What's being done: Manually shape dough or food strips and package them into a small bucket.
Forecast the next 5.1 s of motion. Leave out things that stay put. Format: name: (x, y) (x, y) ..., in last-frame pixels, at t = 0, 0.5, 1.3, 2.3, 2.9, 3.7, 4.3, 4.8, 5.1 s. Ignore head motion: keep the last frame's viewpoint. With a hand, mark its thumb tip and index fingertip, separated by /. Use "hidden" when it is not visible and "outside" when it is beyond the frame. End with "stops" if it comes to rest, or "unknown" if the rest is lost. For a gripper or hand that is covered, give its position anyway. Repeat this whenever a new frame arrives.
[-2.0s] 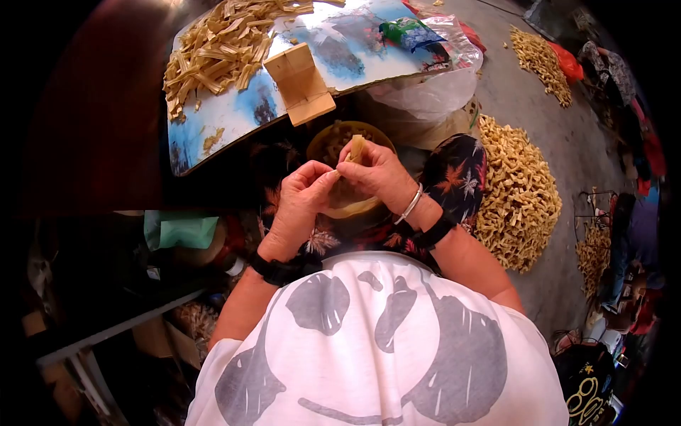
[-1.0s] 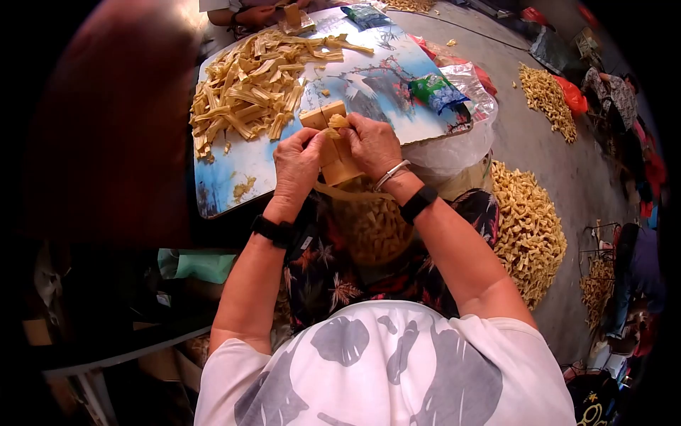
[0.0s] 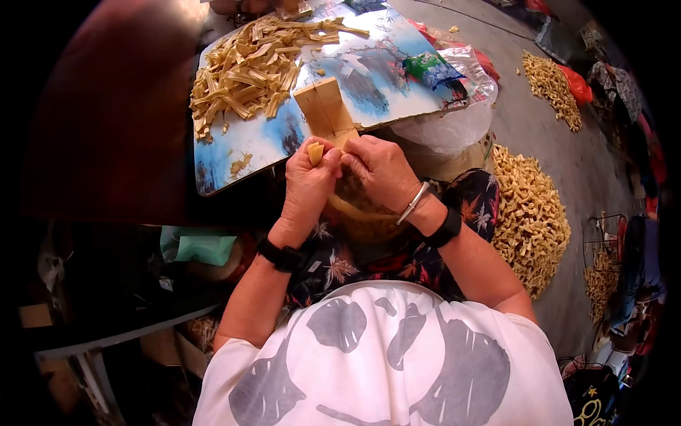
long yellow tofu skin strip: (317, 154) (304, 109) (301, 108) (362, 194) (384, 231) (373, 221) (368, 214) (354, 195) (372, 196)
left hand: (336, 148)/(336, 153) (321, 105)/(318, 104) (322, 105)/(320, 104) (369, 194)/(360, 174) (366, 227)/(371, 223) (369, 218)/(376, 209) (354, 203)/(356, 205) (363, 206)/(371, 197) (370, 214)/(380, 209)
right hand: (345, 156)/(351, 155) (326, 103)/(335, 104) (333, 108)/(336, 108) (360, 209)/(360, 193) (392, 217)/(390, 218) (380, 216)/(369, 215) (386, 219)/(385, 219) (372, 216)/(373, 203) (371, 200)/(362, 197)

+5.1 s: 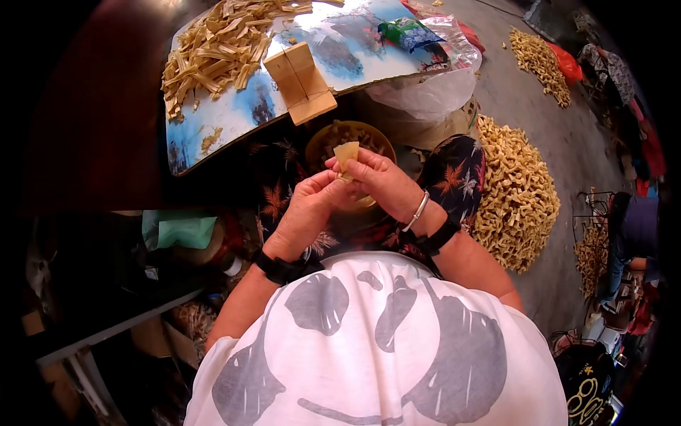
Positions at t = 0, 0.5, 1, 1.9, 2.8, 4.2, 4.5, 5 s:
long yellow tofu skin strip: (346, 160) (350, 173) (347, 172) (288, 74) (299, 115) (279, 72) (240, 126) (331, 152)
yellow tofu skin knot: hidden hidden hidden hidden (327, 122) hidden (344, 92) hidden
left hand: (345, 179)/(355, 174) (339, 187)/(343, 191) (339, 184)/(345, 193) (277, 77)/(277, 81) (317, 114)/(319, 120) (291, 71)/(289, 69) (228, 90)/(230, 87) (343, 162)/(350, 158)
right hand: (344, 164)/(336, 162) (339, 175)/(347, 168) (350, 152)/(355, 155) (311, 66)/(320, 68) (337, 120)/(334, 117) (309, 75)/(312, 73) (349, 103)/(332, 89) (352, 161)/(357, 135)

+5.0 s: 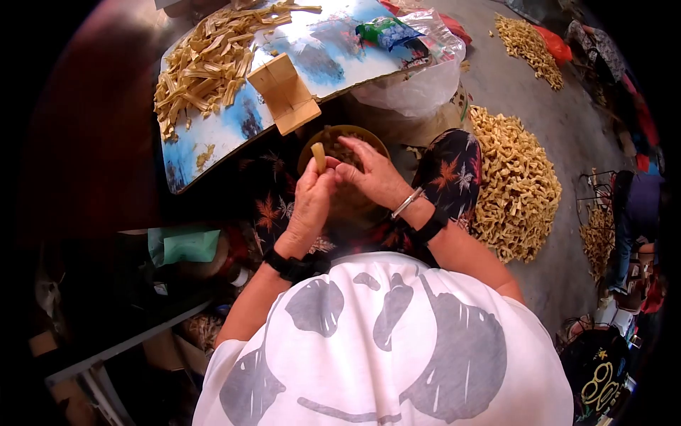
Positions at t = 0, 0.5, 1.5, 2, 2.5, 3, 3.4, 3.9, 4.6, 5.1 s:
long yellow tofu skin strip: (319, 159) (352, 182) (348, 183) (340, 173) (332, 168) (338, 180) (342, 167) (317, 156) (272, 81) (272, 160)
left hand: (332, 168)/(338, 163) (344, 179)/(352, 182) (339, 190)/(349, 174) (333, 177)/(334, 178) (334, 178)/(336, 164) (337, 181)/(343, 178) (331, 175)/(333, 180) (312, 160)/(320, 169) (266, 82)/(270, 88) (272, 135)/(277, 130)
right hand: (340, 166)/(344, 139) (355, 183)/(355, 178) (350, 179)/(346, 179) (340, 177)/(341, 176) (343, 182)/(348, 179) (334, 163)/(328, 168) (328, 177)/(332, 177) (323, 142)/(324, 151) (289, 70)/(294, 70) (356, 132)/(354, 134)

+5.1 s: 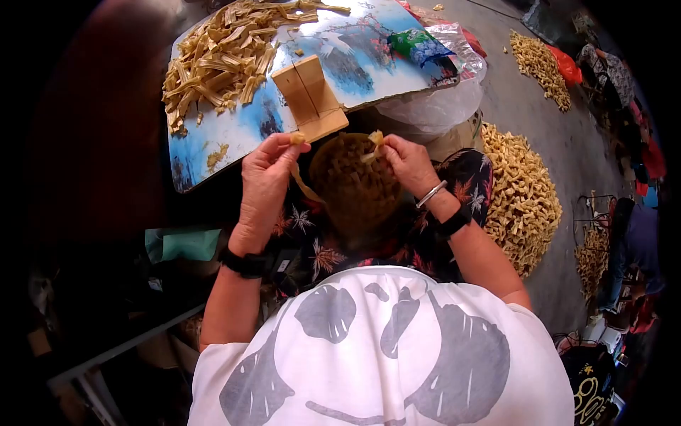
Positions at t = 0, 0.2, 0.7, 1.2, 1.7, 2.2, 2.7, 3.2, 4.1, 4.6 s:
long yellow tofu skin strip: (297, 170) (331, 181) (367, 201) (380, 199) (372, 194) (369, 187) (355, 182) (367, 195) (311, 104) (294, 170)
left hand: (299, 145)/(304, 139) (324, 162)/(328, 158) (351, 187)/(367, 198) (366, 203)/(374, 189) (365, 201)/(376, 188) (370, 196)/(367, 195) (360, 196)/(362, 180) (363, 203)/(365, 206) (297, 109)/(296, 115) (284, 93)/(286, 99)
right hand: (380, 147)/(377, 148) (350, 183)/(355, 166) (362, 206)/(359, 208) (381, 185)/(375, 191) (376, 192)/(366, 190) (375, 185)/(364, 185) (369, 197)/(369, 201) (369, 177)/(367, 179) (336, 85)/(334, 95) (321, 82)/(325, 80)

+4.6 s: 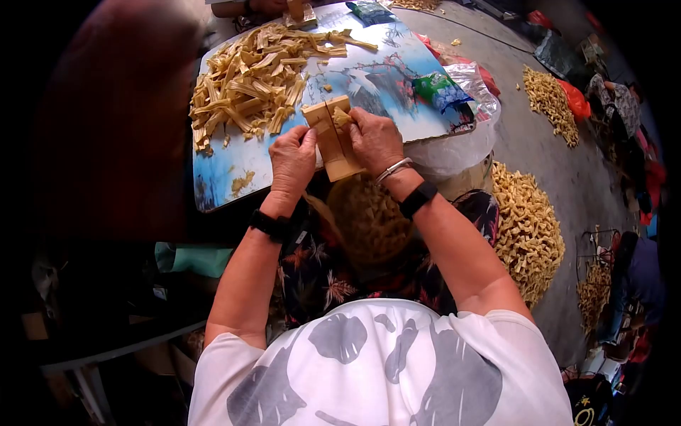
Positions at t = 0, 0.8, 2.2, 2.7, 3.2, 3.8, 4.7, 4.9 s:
long yellow tofu skin strip: (317, 204) (388, 225) (388, 229) (378, 225) (383, 238) (375, 241) (360, 214) (348, 182)
left hand: (314, 129)/(314, 135) (367, 234)/(372, 240) (380, 237)/(379, 236) (373, 230)/(375, 218) (378, 245)/(382, 244) (364, 248)/(365, 255) (354, 225)/(351, 226) (338, 188)/(341, 196)
right hand: (349, 123)/(352, 121) (387, 224)/(384, 219) (394, 227)/(382, 231) (386, 239)/(383, 242) (388, 219)/(384, 222) (383, 235)/(384, 232) (370, 202)/(371, 203) (363, 169)/(364, 169)

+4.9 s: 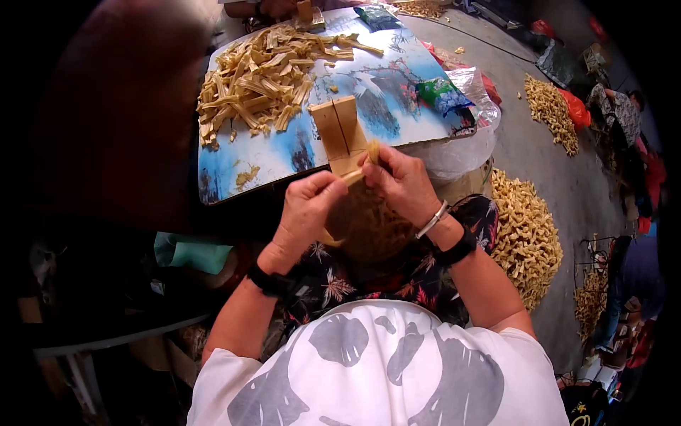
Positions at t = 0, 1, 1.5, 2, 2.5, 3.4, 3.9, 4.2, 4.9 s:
long yellow tofu skin strip: (352, 178) (345, 173) (363, 237) (377, 245) (364, 236) (356, 225) (364, 216) (371, 222) (346, 144)
left hand: (342, 184)/(345, 192) (344, 175)/(351, 165) (356, 225)/(367, 236) (360, 251)/(372, 236) (355, 243)/(365, 229) (336, 223)/(340, 224) (370, 230)/(373, 229) (365, 232)/(369, 236) (333, 149)/(328, 154)
right hand: (368, 165)/(368, 166) (384, 199)/(391, 184) (381, 242)/(378, 239) (382, 235)/(379, 238) (369, 235)/(369, 233) (376, 230)/(377, 227) (362, 223)/(361, 216) (370, 209)/(372, 208) (369, 131)/(369, 136)

